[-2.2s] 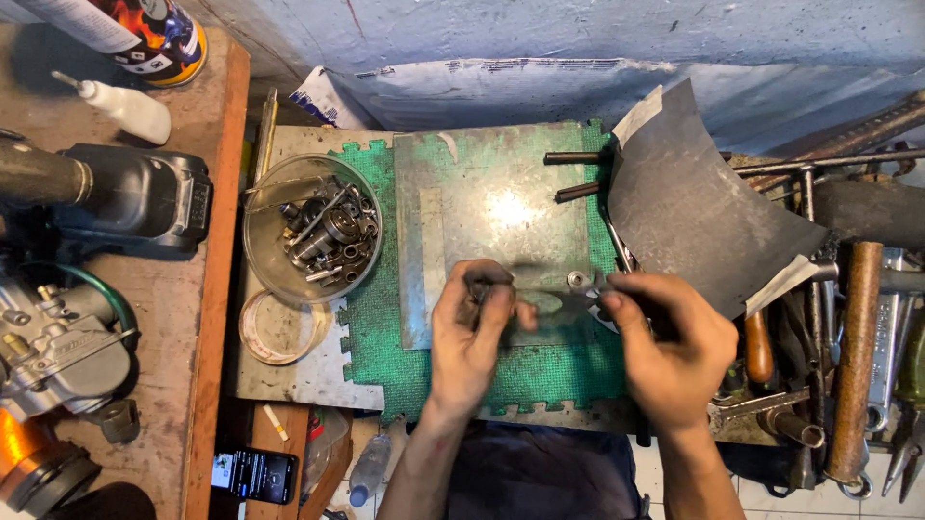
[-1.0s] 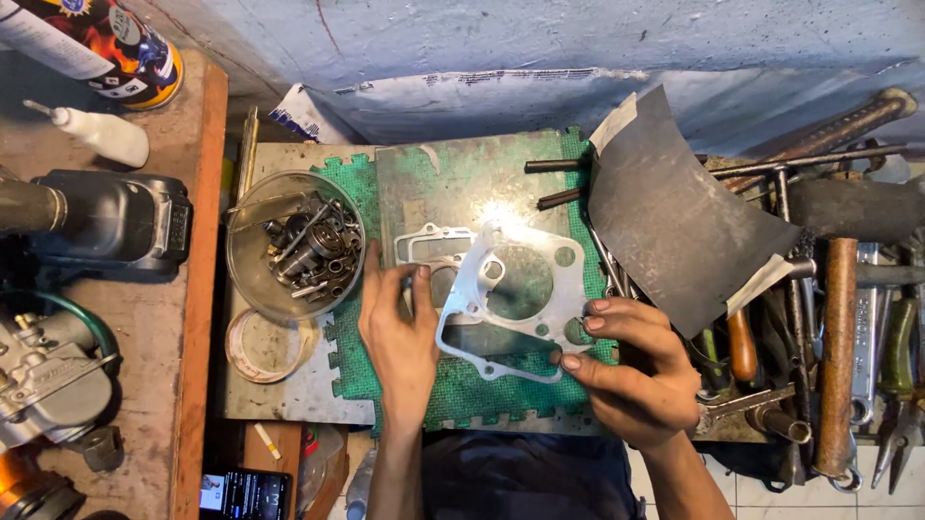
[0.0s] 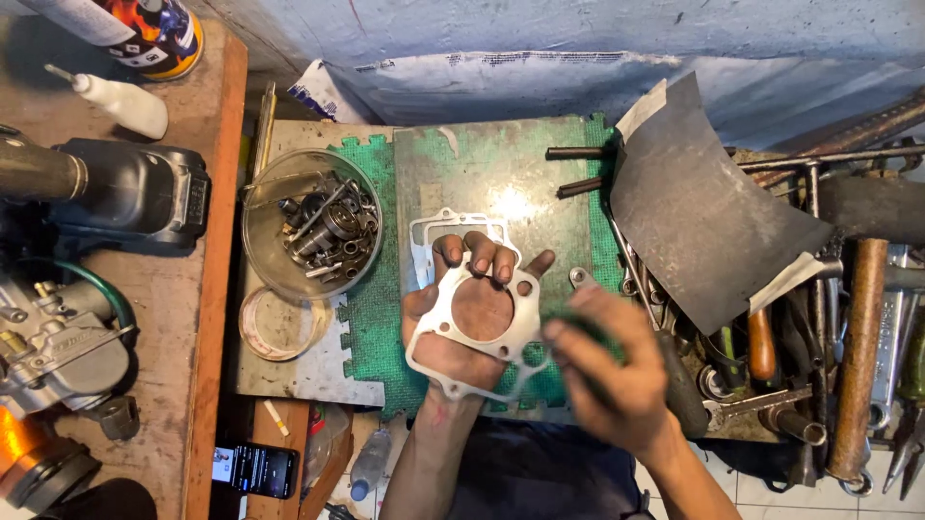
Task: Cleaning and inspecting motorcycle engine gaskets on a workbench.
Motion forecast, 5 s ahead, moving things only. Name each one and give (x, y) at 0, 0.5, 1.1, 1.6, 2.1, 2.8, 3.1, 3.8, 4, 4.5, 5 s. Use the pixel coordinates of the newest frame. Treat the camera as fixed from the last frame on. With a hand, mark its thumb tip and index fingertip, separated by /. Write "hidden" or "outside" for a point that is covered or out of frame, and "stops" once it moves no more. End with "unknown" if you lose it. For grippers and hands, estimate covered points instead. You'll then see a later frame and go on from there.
silver metal cylinder gasket: (477, 326) (542, 301) (554, 305) (548, 302) (545, 307) (590, 272) (582, 274) (588, 273) (588, 273) (550, 291) (502, 283)
silver metal cylinder gaskets: (460, 248) (460, 248) (460, 248) (460, 248) (460, 248) (460, 248) (469, 262) (483, 284) (483, 286) (488, 297) (472, 306)
left hand: (430, 292)/(453, 265) (509, 329)/(522, 336) (499, 309)/(490, 292) (493, 302)/(488, 297) (498, 310)/(496, 311) (456, 269)/(440, 252) (444, 284)/(449, 211) (474, 291)/(433, 257) (473, 304)/(437, 248) (475, 304)/(447, 251) (470, 351)/(438, 279)
right hand: (559, 350)/(552, 328) (581, 323)/(598, 279) (584, 336)/(618, 268) (582, 337)/(611, 279) (578, 337)/(605, 282) (614, 312)/(663, 256) (611, 313)/(656, 256) (619, 308)/(663, 254) (619, 308)/(661, 254) (579, 323)/(606, 262) (511, 308)/(534, 247)

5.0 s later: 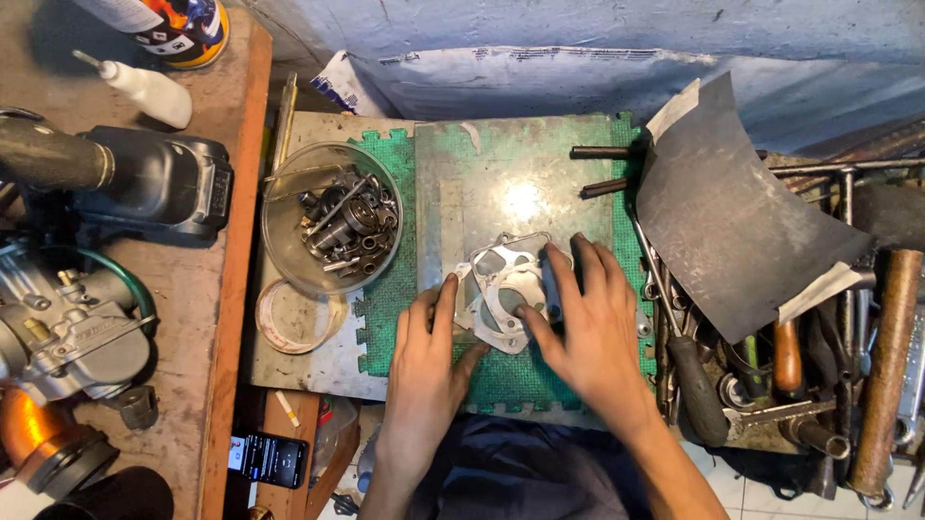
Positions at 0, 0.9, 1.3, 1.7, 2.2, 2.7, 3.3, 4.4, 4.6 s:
silver metal cylinder gasket: (517, 282) (512, 303) (526, 327) (557, 319) (540, 337) (548, 334) (543, 331) (540, 306) (524, 297)
left hand: (483, 350)/(452, 276) (486, 348)/(476, 280) (499, 325)/(502, 313) (504, 327)/(524, 282) (500, 307)/(526, 280) (489, 299)/(494, 322) (534, 343)/(536, 323) (487, 314)/(489, 272) (491, 319)/(442, 244)
right hand: (526, 308)/(552, 245) (516, 364)/(502, 315) (568, 334)/(565, 319) (620, 291)/(613, 286) (569, 322)/(571, 291) (585, 326)/(578, 290) (597, 334)/(597, 319) (599, 351)/(598, 347) (570, 363)/(567, 349)

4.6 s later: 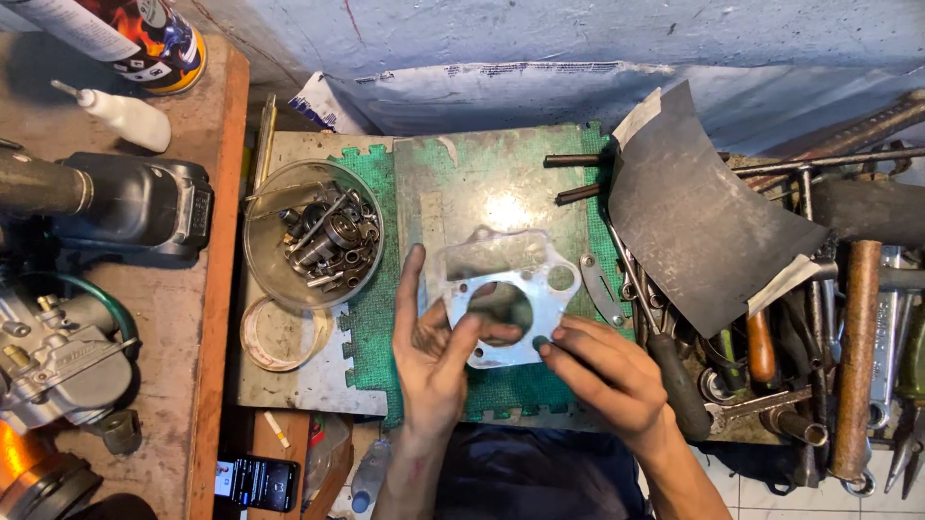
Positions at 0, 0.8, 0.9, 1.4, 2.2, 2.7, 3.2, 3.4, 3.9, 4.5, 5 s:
silver metal cylinder gasket: (506, 299) (510, 296) (519, 299) (547, 305) (647, 267) (527, 320) (523, 309) (522, 309) (522, 307) (517, 309) (562, 316)
left hand: (474, 320)/(426, 251) (475, 321)/(477, 283) (487, 322)/(485, 279) (490, 314)/(503, 287) (464, 306)/(484, 276) (420, 293)/(493, 266) (451, 293)/(495, 268) (462, 294)/(497, 271) (463, 291)/(495, 269) (468, 293)/(494, 270) (525, 330)/(546, 299)
right hand: (553, 362)/(549, 348) (554, 317)/(569, 255) (570, 310)/(580, 263) (610, 299)/(622, 274) (673, 285)/(688, 241) (570, 322)/(564, 311) (573, 312)/(568, 306) (571, 310)/(567, 310) (571, 305)/(564, 303) (563, 313)/(557, 286) (573, 314)/(605, 269)

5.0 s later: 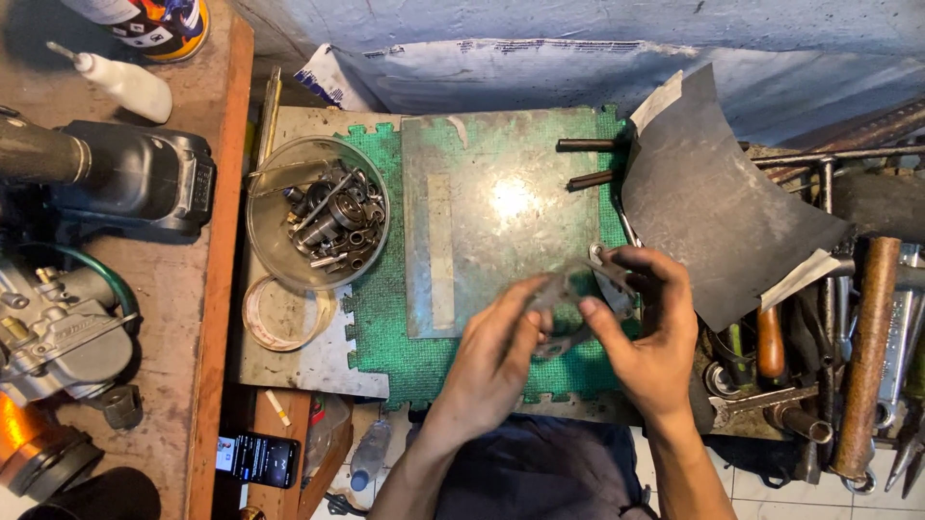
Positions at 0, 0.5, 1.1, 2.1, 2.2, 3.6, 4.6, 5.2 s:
silver metal cylinder gasket: (575, 303) (563, 318) (531, 305) (532, 335) (530, 329) (538, 333) (524, 353) (508, 337)
left hand: (536, 317)/(558, 285) (525, 304)/(547, 308) (499, 300)/(502, 285) (471, 288)/(486, 309) (472, 284)/(484, 305) (531, 320)/(543, 307) (527, 345)/(530, 338) (509, 318)/(516, 313)
right hand: (586, 301)/(622, 256) (569, 304)/(585, 279) (580, 285)/(584, 260) (579, 302)/(580, 281) (581, 298)/(577, 291) (610, 305)/(604, 307) (570, 350)/(574, 342) (628, 315)/(615, 327)

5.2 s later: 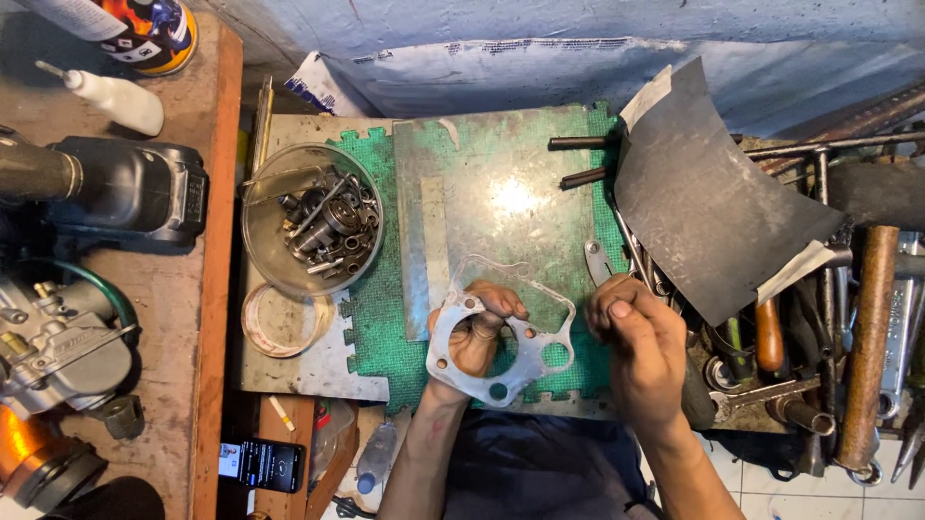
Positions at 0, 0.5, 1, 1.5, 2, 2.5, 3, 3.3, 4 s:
silver metal cylinder gasket: (499, 335) (502, 334) (537, 293) (545, 270) (552, 282) (536, 326) (547, 342) (556, 332) (556, 341)
left hand: (498, 316)/(506, 310) (504, 315)/(511, 310) (507, 294)/(475, 288) (488, 293)/(492, 278) (494, 305)/(496, 290) (484, 313)/(508, 266) (519, 403)/(534, 347) (527, 372)/(548, 318) (554, 353)/(552, 338)
right hand: (616, 309)/(604, 321) (559, 359)/(558, 342) (569, 326)/(595, 323) (577, 311)/(589, 294) (589, 297)/(583, 292) (573, 326)/(571, 322) (560, 324)/(568, 282) (585, 315)/(602, 278) (578, 348)/(586, 333)

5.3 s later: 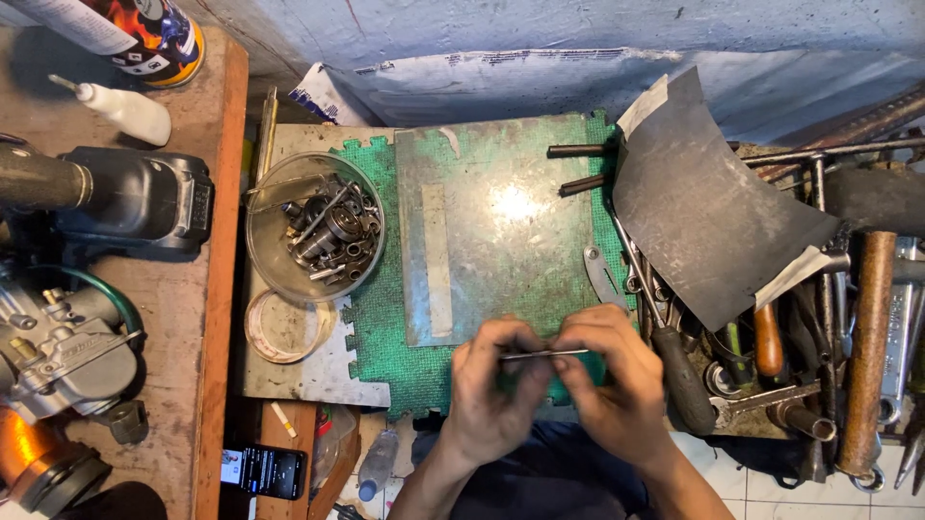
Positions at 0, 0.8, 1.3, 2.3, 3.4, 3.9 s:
silver metal cylinder gasket: (545, 352) (565, 320) (500, 357) (525, 327) (504, 299) (509, 298)
left hand: (553, 356)/(530, 340) (448, 297)/(491, 258) (453, 325)/(517, 282) (491, 302)/(501, 289) (485, 292)/(489, 254) (500, 319)/(513, 279)
right hand: (554, 354)/(564, 338) (587, 359)/(591, 350) (490, 430)/(477, 411) (583, 311)/(580, 304) (516, 343)/(518, 262) (534, 320)/(522, 262)

